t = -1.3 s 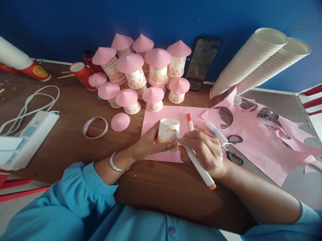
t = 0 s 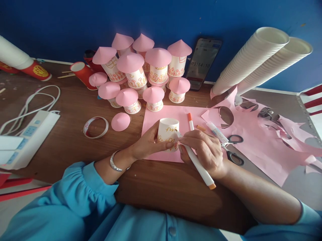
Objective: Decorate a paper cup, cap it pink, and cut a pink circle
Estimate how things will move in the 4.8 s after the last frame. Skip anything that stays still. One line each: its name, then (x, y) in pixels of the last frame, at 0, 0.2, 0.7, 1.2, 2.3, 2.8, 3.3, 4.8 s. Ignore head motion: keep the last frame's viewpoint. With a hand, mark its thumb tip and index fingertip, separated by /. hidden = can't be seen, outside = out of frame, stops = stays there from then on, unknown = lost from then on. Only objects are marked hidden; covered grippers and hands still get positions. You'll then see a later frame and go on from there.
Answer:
white marker with orange end: (197, 164) (197, 166) (197, 165) (196, 166) (196, 170) (193, 168) stops
right hand: (183, 143)/(179, 143) (182, 145)/(177, 145) (183, 144)/(177, 144) (182, 145)/(178, 145) (180, 149)/(176, 150) (178, 147)/(175, 147) (177, 148)/(174, 148) (178, 149)/(173, 149)

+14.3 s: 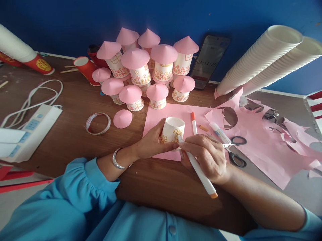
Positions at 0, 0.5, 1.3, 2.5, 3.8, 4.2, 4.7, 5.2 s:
white paper cup with drawings: (173, 131) (173, 131) (173, 131) (166, 128) (169, 127) stops
white marker with orange end: (198, 169) (197, 167) (196, 167) (201, 136) (195, 161) (194, 162) (197, 158) (196, 156)
left hand: (184, 146)/(176, 127) (183, 147)/(176, 127) (183, 147)/(176, 127) (171, 138)/(171, 120) (176, 140)/(172, 121) stops
right hand: (183, 147)/(180, 147) (183, 145)/(179, 147) (182, 146)/(179, 147) (177, 147)/(187, 121) (180, 147)/(178, 140) (181, 149)/(177, 142) (183, 144)/(181, 137) (184, 143)/(181, 137)

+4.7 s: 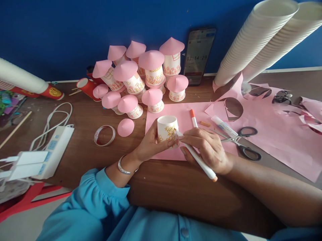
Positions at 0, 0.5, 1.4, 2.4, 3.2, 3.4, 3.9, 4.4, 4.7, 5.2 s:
white marker with orange end: (197, 158) (196, 156) (190, 136) (193, 133) (193, 133) (192, 134) (210, 165) (197, 161) (193, 161) (192, 161)
left hand: (177, 141)/(171, 124) (177, 141)/(171, 125) (175, 146)/(170, 123) (171, 146)/(174, 122) (182, 153)/(173, 121) (180, 153)/(175, 124) (181, 144)/(170, 123) (183, 145)/(171, 124) stops
right hand: (183, 145)/(177, 139) (183, 144)/(177, 139) (173, 149)/(177, 121) (176, 142)/(180, 119) (178, 142)/(183, 121) (177, 143)/(181, 121) (192, 154)/(179, 138) (182, 145)/(177, 144) (180, 145)/(175, 142) (180, 146)/(173, 144)

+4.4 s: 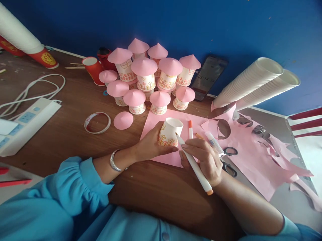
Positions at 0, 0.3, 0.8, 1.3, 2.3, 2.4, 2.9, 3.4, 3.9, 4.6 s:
white marker with orange end: (195, 167) (192, 166) (190, 165) (189, 164) (195, 162) (195, 162) (194, 163) (193, 169) (187, 168) (183, 168)
left hand: (181, 150)/(172, 128) (181, 151)/(172, 129) (180, 152)/(172, 130) (181, 152)/(172, 132) (177, 150)/(176, 130) (177, 150)/(176, 133) (176, 147)/(174, 130) (178, 146)/(172, 127) stops
right hand: (182, 150)/(180, 148) (181, 149)/(179, 146) (179, 150)/(176, 147) (179, 150)/(175, 145) (185, 146)/(182, 141) (185, 146)/(183, 142) (183, 148)/(180, 145) (182, 153)/(178, 151) (180, 152)/(174, 151) (177, 154)/(172, 151)

